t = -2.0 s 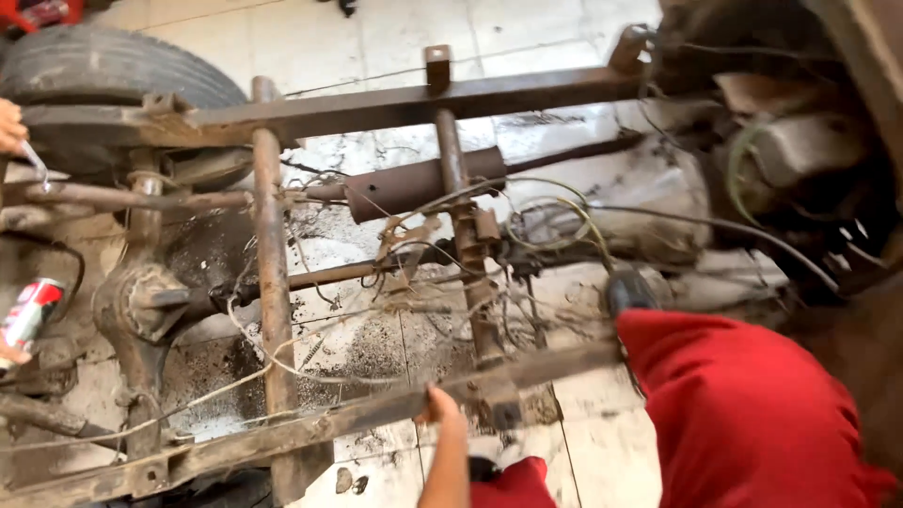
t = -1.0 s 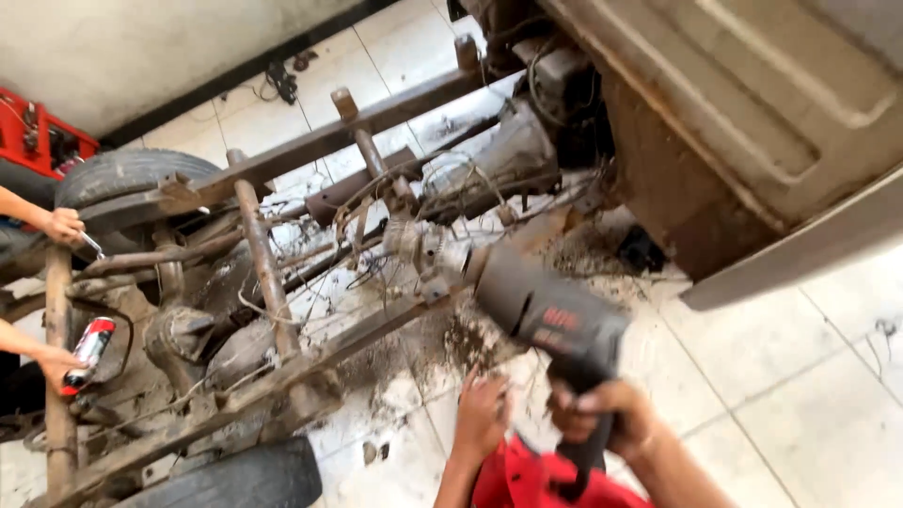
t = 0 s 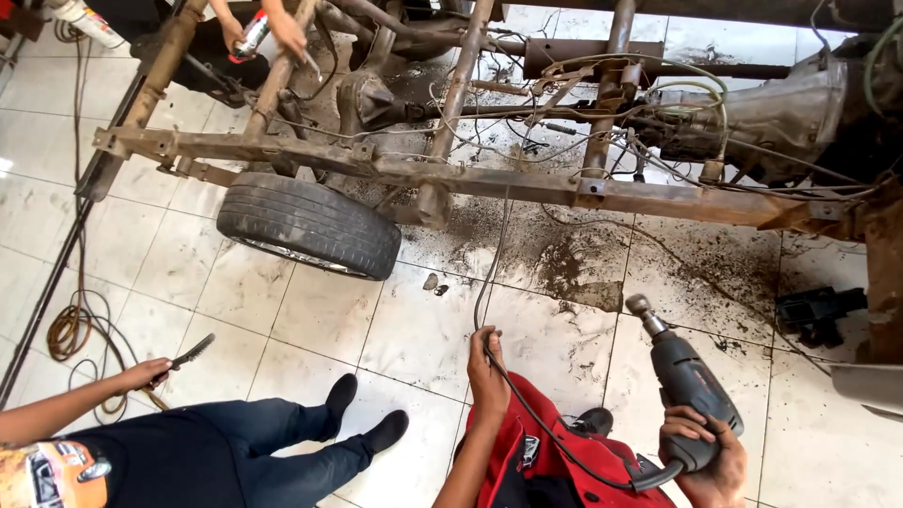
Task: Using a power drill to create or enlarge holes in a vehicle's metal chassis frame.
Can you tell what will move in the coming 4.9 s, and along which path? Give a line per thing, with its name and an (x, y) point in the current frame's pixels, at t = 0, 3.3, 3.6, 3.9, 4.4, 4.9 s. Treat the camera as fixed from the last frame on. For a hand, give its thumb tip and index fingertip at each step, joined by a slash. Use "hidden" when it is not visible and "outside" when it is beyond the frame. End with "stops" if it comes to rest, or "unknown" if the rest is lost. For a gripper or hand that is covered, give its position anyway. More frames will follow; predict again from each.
grey power drill with wire brush: (690, 384) hidden hidden hidden (451, 194) (383, 178)
black power cord: (529, 409) hidden hidden hidden (484, 176) (444, 178)
left hand: (494, 336)/(494, 331) (375, 140)/(392, 145) (377, 140)/(391, 138) (379, 140)/(390, 139) (372, 167)/(383, 170) (361, 172)/(392, 172)

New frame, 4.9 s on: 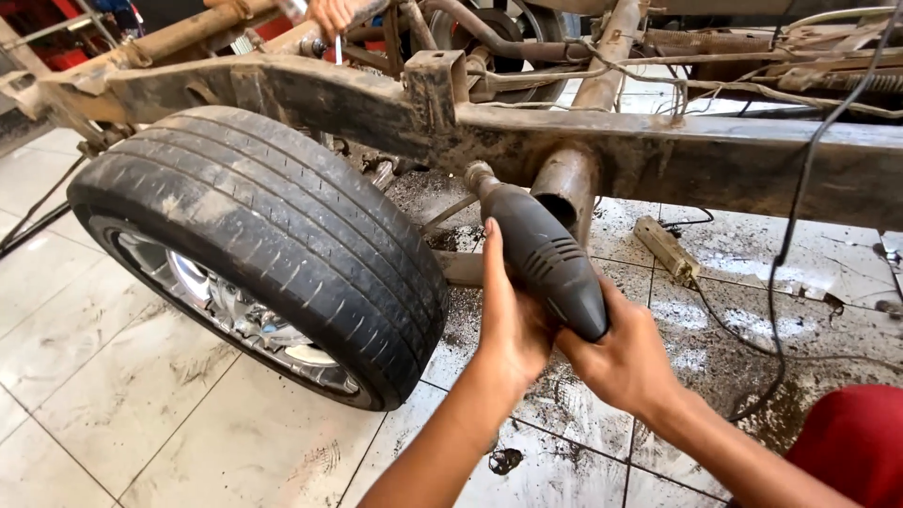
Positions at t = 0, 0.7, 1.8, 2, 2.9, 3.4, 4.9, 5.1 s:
grey power drill with wire brush: (536, 251) (480, 261) (466, 268) stops
black power cord: (779, 268) (754, 274) (752, 301) (753, 307) (758, 327) (759, 327) (754, 340) (749, 334)
left hand: (483, 230)/(558, 238) (457, 228)/(506, 244) (440, 235)/(489, 256) (441, 238)/(489, 259) (436, 239)/(485, 259) (434, 244)/(483, 263) (466, 264)/(482, 268) (469, 264)/(485, 271)
right hand: (571, 340)/(577, 262) (499, 343)/(531, 261) (484, 346)/(517, 272) (483, 350)/(518, 275) (479, 352)/(514, 274) stops

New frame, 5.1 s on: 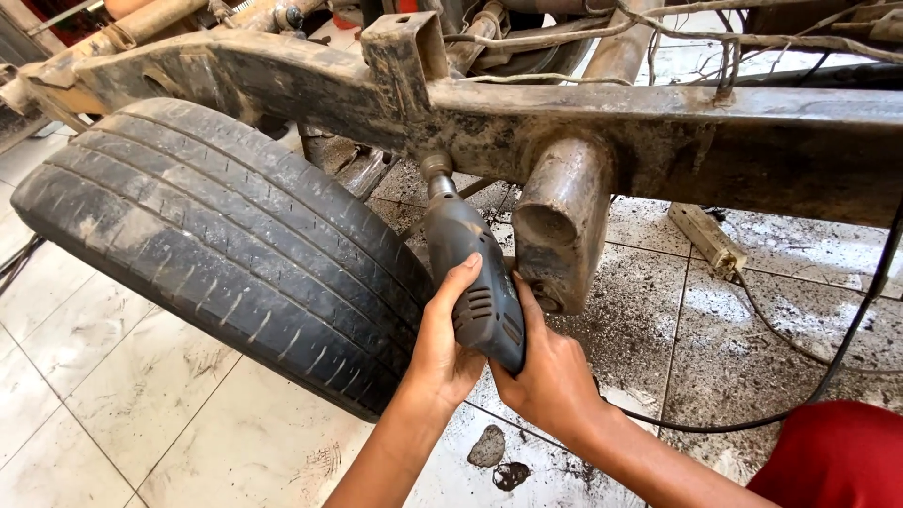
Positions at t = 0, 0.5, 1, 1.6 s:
black power cord: (854, 332) (848, 346) (853, 349) (849, 355)

